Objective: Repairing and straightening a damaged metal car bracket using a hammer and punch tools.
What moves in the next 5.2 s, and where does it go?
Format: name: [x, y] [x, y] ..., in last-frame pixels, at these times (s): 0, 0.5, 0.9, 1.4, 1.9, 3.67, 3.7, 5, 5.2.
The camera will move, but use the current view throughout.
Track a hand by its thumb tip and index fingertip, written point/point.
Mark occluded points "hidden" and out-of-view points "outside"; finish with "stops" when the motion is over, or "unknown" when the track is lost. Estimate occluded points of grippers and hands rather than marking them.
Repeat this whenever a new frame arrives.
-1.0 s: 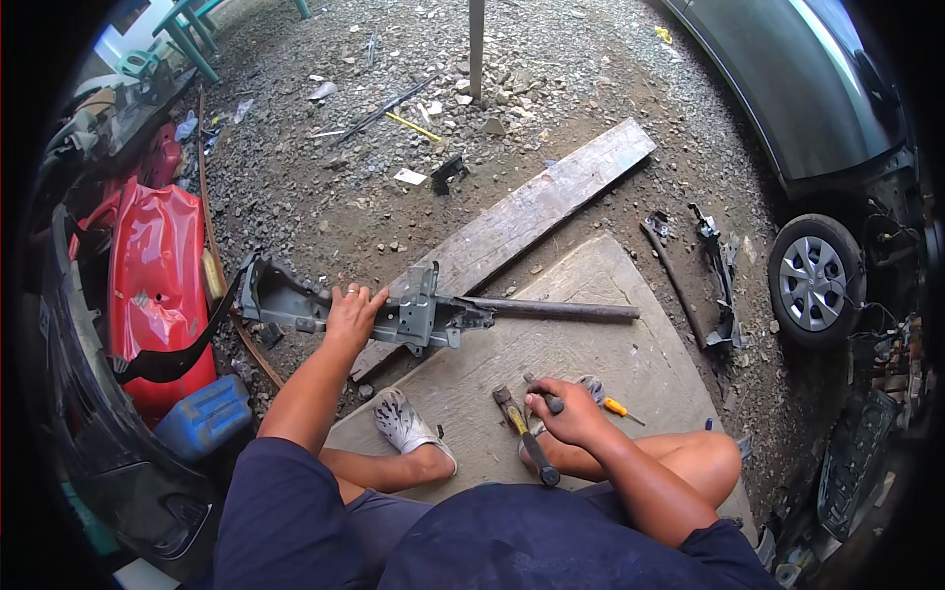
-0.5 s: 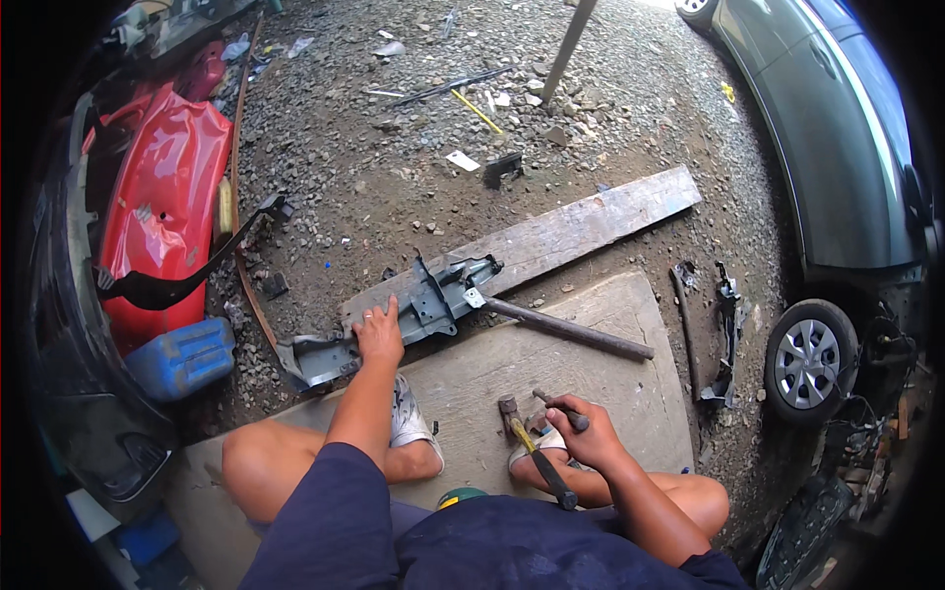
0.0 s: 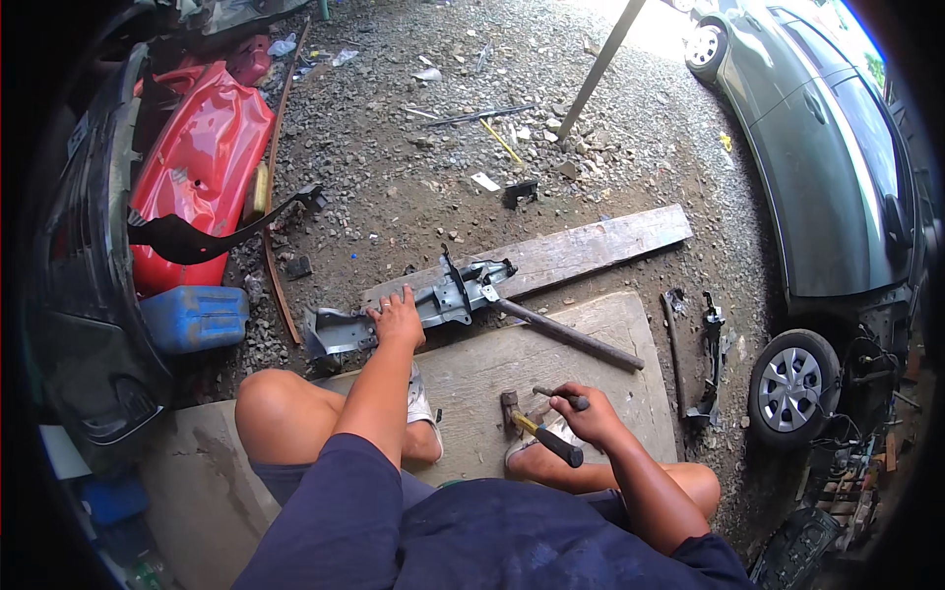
grey metal car bracket: [411, 310] [471, 293] stops
long steel chisel: [563, 397] [549, 334] [525, 231] [497, 256] [511, 239] [533, 236] [532, 236] [546, 367] [623, 382]
yellow-handled hammer: [534, 429] [534, 429] [531, 426] [548, 412] [524, 387] [430, 384] [422, 394] [553, 415] [553, 415]
left hand: [421, 342]/[404, 287] [544, 351]/[554, 331] [545, 254]/[558, 245] [507, 261]/[517, 255] [532, 237]/[528, 243] [560, 223]/[542, 237] [560, 222]/[543, 236] [607, 372]/[595, 367] [535, 339]/[521, 264]
right hand: [552, 400]/[555, 395] [582, 387]/[583, 352] [517, 420]/[517, 427] [562, 445]/[560, 424] [531, 413]/[528, 386] [469, 409]/[447, 383] [462, 416]/[438, 391] [542, 414]/[546, 392] [600, 436]/[592, 424]

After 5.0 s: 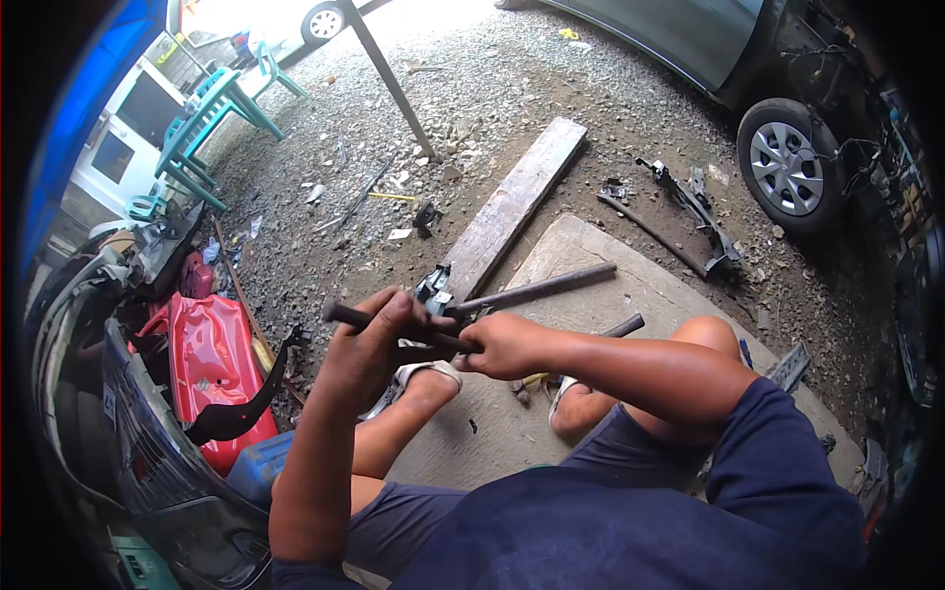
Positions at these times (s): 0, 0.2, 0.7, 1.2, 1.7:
grey metal car bracket: [425, 299] [425, 299] [409, 338] [358, 336] [311, 371]
long steel chisel: [406, 332] [503, 299] [551, 314] [533, 309] [544, 326]
left hand: [400, 306]/[413, 308] [394, 320]/[379, 280] [425, 371]/[388, 336] [367, 376]/[348, 347] [360, 397]/[333, 368]
right hand: [467, 368]/[467, 350] [516, 355]/[511, 349] [541, 321]/[537, 325] [522, 315]/[520, 312] [531, 333]/[531, 329]

